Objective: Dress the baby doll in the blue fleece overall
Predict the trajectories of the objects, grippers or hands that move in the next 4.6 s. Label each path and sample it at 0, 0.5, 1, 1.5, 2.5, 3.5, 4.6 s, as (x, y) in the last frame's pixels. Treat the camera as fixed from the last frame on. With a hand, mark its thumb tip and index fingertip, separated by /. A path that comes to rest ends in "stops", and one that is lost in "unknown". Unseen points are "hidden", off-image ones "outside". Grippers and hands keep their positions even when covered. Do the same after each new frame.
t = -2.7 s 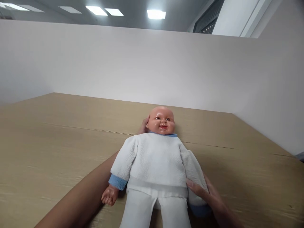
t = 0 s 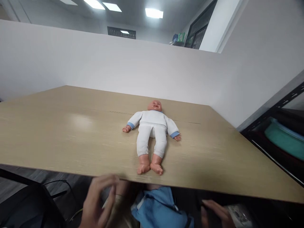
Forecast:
blue fleece overall: (159, 208) (165, 224) outside (159, 135) (163, 116) (164, 112) (152, 117)
left hand: (114, 187)/(118, 179) (151, 227)/(152, 211) outside/(139, 190) (157, 103)/(158, 101) (161, 96)/(160, 83) (167, 102)/(166, 100) (166, 97)/(163, 98)

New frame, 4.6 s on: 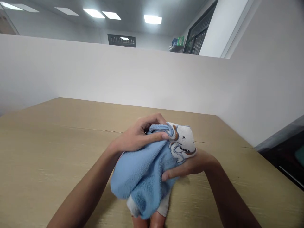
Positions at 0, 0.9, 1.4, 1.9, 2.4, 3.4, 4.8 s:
blue fleece overall: (150, 166) (173, 167) (176, 180) (171, 204) (158, 220) (150, 203) (153, 193)
left hand: (169, 135)/(166, 133) (149, 157)/(148, 150) (155, 184)/(155, 177) (148, 182)/(149, 187) (145, 219)/(146, 195) (137, 195)/(139, 179) (129, 199)/(135, 171)
right hand: (168, 180)/(156, 153) (175, 161)/(165, 142) (173, 163)/(160, 147) unknown

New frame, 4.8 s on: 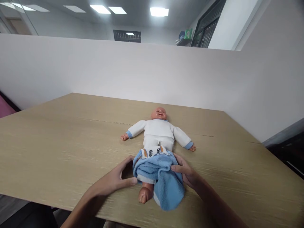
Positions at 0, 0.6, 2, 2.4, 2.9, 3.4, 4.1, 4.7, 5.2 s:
blue fleece overall: (159, 174) (168, 176) (170, 174) (170, 173) (173, 168) (171, 166) (172, 177) (169, 188) (172, 191)
left hand: (139, 176)/(143, 155) (163, 164)/(164, 154) (162, 169)/(172, 162) (160, 168)/(166, 165) (155, 170)/(164, 165) (168, 158)/(173, 160) (177, 176)/(177, 171) (170, 187)/(172, 165) (171, 193)/(173, 167)
right hand: (171, 168)/(161, 154) (172, 163)/(166, 151) (188, 176)/(169, 163) (182, 161)/(171, 155) unknown

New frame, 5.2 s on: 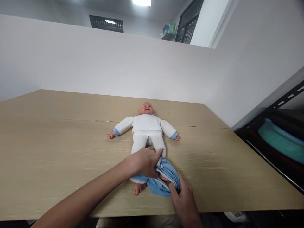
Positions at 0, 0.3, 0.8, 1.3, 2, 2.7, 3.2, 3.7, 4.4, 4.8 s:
blue fleece overall: (161, 178) (159, 178) (156, 177) (157, 178) (155, 166) (151, 162) (149, 161) (149, 152) (144, 152) (145, 150)
left hand: (159, 180)/(161, 157) (158, 171)/(157, 157) (152, 172)/(157, 157) (149, 183)/(157, 160) (154, 169)/(150, 165) (147, 157)/(146, 150) (134, 148)/(137, 148) (139, 134)/(138, 136) (130, 132)/(134, 132) (138, 127)/(136, 131)
right hand: (171, 181)/(173, 172) (167, 179)/(168, 168) (164, 188)/(166, 160) (164, 184)/(166, 160) (164, 168)/(164, 163) (165, 148)/(164, 147) (165, 151)/(162, 150) (167, 139)/(166, 138) (160, 136)/(159, 137) (158, 130)/(159, 133)

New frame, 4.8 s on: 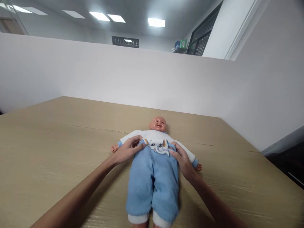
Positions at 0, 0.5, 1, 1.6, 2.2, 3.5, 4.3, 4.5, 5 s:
blue fleece overall: (154, 172) (154, 171) (151, 171) (152, 169) (153, 170) (152, 167) (152, 161) (150, 161) (151, 164)
left hand: (147, 143)/(144, 147) (138, 153)/(139, 155) (139, 147)/(143, 144) (139, 152)/(137, 155) (137, 142)/(138, 145) (136, 150)/(138, 146) (138, 144)/(140, 145) (139, 145)/(137, 150) (134, 144)/(133, 146)
right hand: (169, 149)/(170, 151) (173, 152)/(168, 150) (170, 152)/(166, 148) (172, 152)/(167, 148) (172, 151)/(173, 154) (171, 159)/(173, 158) (172, 151)/(169, 146) stops

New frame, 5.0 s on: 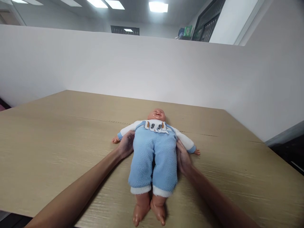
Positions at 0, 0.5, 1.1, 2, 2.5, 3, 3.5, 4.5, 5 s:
blue fleece overall: (154, 152) (152, 154) (151, 157) stops
left hand: (138, 134)/(137, 136) (137, 131)/(140, 134) (137, 129)/(139, 132) (134, 130)/(136, 128) (135, 134)/(137, 130) (129, 130)/(131, 128) (131, 125)/(133, 129) unknown
right hand: (174, 140)/(171, 135) (174, 144)/(171, 139) (174, 141)/(173, 141) (136, 126)/(132, 125) (143, 120)/(138, 115) (141, 123)/(137, 121) (146, 125)/(148, 126) (154, 122)/(155, 124) (155, 122)/(156, 124)

